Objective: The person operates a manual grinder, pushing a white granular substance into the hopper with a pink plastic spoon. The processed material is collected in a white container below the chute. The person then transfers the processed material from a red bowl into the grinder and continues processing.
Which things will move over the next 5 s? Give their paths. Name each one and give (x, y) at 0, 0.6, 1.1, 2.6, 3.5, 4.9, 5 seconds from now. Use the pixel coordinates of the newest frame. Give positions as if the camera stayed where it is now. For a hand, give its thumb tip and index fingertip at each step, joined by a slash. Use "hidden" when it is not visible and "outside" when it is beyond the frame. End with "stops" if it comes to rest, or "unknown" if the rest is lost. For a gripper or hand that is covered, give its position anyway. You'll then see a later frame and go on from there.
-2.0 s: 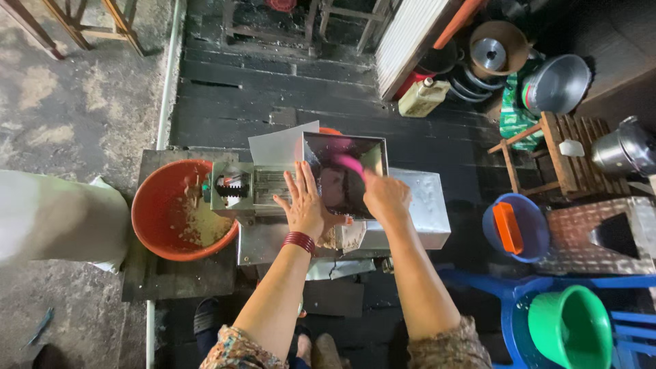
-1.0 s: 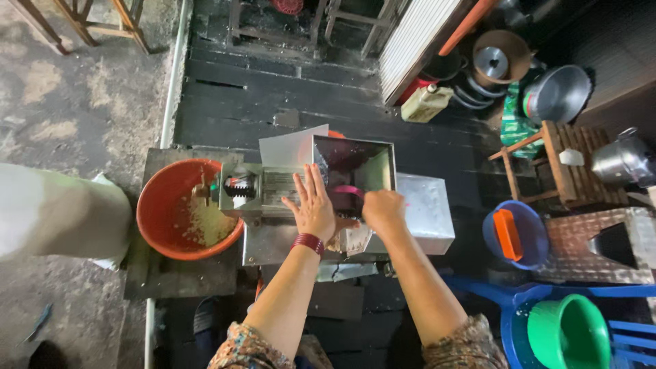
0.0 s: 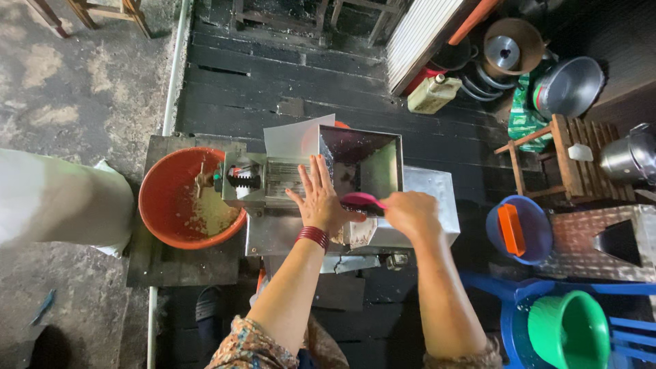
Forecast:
pink plastic spoon: (369, 201) (364, 179) (386, 159) (375, 189) (418, 235) (411, 261) (413, 246)
right hand: (390, 209)/(384, 209) (381, 193)/(377, 191) (395, 182)/(393, 168) (389, 207)/(385, 200) (417, 256)/(411, 245) (416, 280)/(405, 271) (416, 269)/(409, 256)

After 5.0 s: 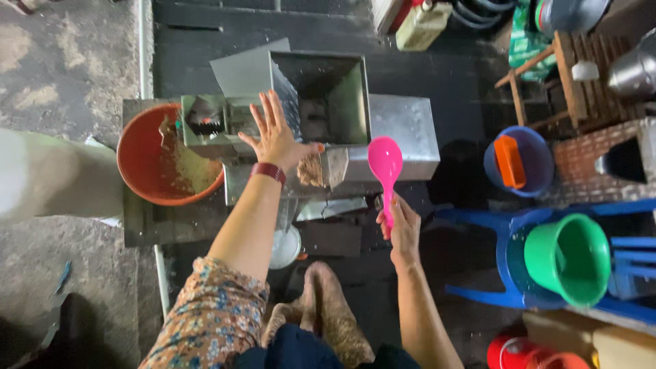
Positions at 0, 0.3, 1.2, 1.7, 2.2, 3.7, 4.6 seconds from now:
pink plastic spoon: (386, 177) (343, 135) (322, 105) (340, 119) (337, 118) (467, 325) (424, 324)
left hand: (324, 151)/(268, 90) (330, 154)/(271, 94) (329, 153)/(272, 92) (327, 153)/(273, 92) (327, 154)/(270, 93) (293, 165)/(242, 117) (322, 148)/(270, 109)
right hand: (391, 200)/(384, 189) (360, 145)/(358, 143) (345, 124)/(336, 115) (351, 143)/(351, 129) (349, 143)/(348, 126) (458, 296)/(454, 293) (403, 302)/(401, 295)

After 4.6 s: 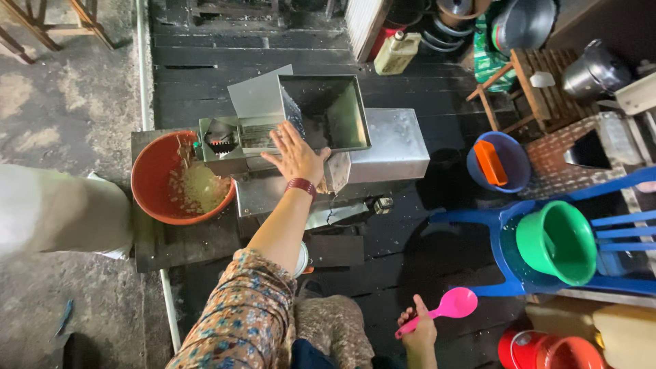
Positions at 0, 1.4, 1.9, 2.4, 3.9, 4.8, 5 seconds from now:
pink plastic spoon: (442, 310) (561, 306) (562, 296) (526, 269) (328, 125) (323, 137) (321, 136)
green plastic basin: (558, 242) (558, 242) (549, 245) (507, 200) (137, 288) (76, 288) (74, 284)
right hand: (419, 290)/(416, 286) (555, 286)/(548, 282) (546, 265)/(541, 263) (515, 249)/(510, 246) (335, 158)/(335, 136) (338, 169)/(336, 137) (338, 167)/(336, 137)

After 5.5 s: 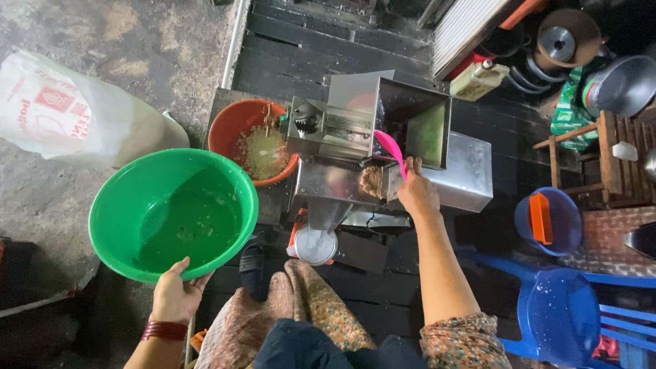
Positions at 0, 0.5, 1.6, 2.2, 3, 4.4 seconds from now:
pink plastic spoon: (396, 153) (392, 149) (393, 150) (395, 152) (408, 149) (411, 133)
green plastic basin: (173, 215) (180, 232) (182, 231) (196, 226) (186, 220) (203, 225)
left hand: (185, 258)/(189, 252) (193, 274)/(195, 268) (196, 272)/(198, 264) (207, 268)/(209, 264) (196, 260)/(197, 256) (213, 257)/(212, 252)
right hand: (406, 182)/(410, 156) (406, 177)/(407, 154) (405, 178)/(407, 154) (404, 182)/(406, 158) (404, 180)/(412, 168) (417, 145)/(416, 134)

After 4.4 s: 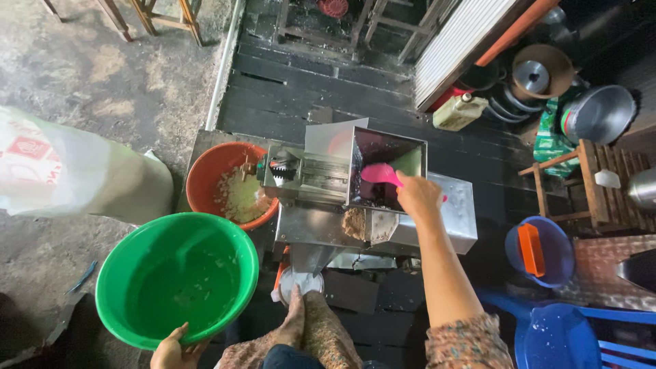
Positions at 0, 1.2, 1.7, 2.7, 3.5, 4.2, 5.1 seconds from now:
pink plastic spoon: (391, 176) (393, 169) (386, 191) (409, 338) (348, 365) outside (346, 363)
green plastic basin: (177, 280) (190, 281) (192, 284) (177, 292) (103, 296) (122, 296) (139, 290)
left hand: (186, 316)/(187, 308) (196, 319)/(197, 311) (196, 327)/(194, 320) (179, 337)/(183, 327) (102, 344)/(107, 336) (117, 343)/(122, 334) (135, 334)/(141, 328)
right hand: (397, 189)/(396, 177) (399, 186)/(400, 187) (392, 214)/(396, 204) (395, 348)/(388, 348) outside outside outside/(338, 368)

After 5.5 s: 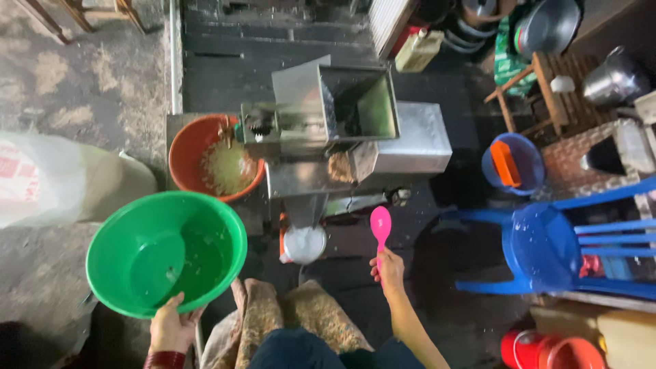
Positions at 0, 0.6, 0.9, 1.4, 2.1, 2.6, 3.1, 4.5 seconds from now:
pink plastic spoon: (381, 236) (358, 131) (358, 94) (363, 119) (396, 209) (375, 284) (365, 284) (370, 285)
green plastic basin: (167, 254) (189, 258) (182, 271) (187, 263) (174, 259) (162, 260) (145, 274) (157, 274)
left hand: (179, 289)/(179, 283) (209, 277)/(205, 272) (207, 281)/(202, 277) (203, 288)/(197, 284) (185, 294)/(179, 289) (169, 300)/(164, 292) (154, 311)/(154, 304) (166, 313)/(162, 307)
right hand: (379, 245)/(374, 242) (371, 133)/(373, 134) (369, 110)/(369, 110) (377, 132)/(376, 129) (392, 216)/(386, 214) (372, 288)/(369, 283) (363, 289)/(357, 285) (368, 289)/(362, 286)

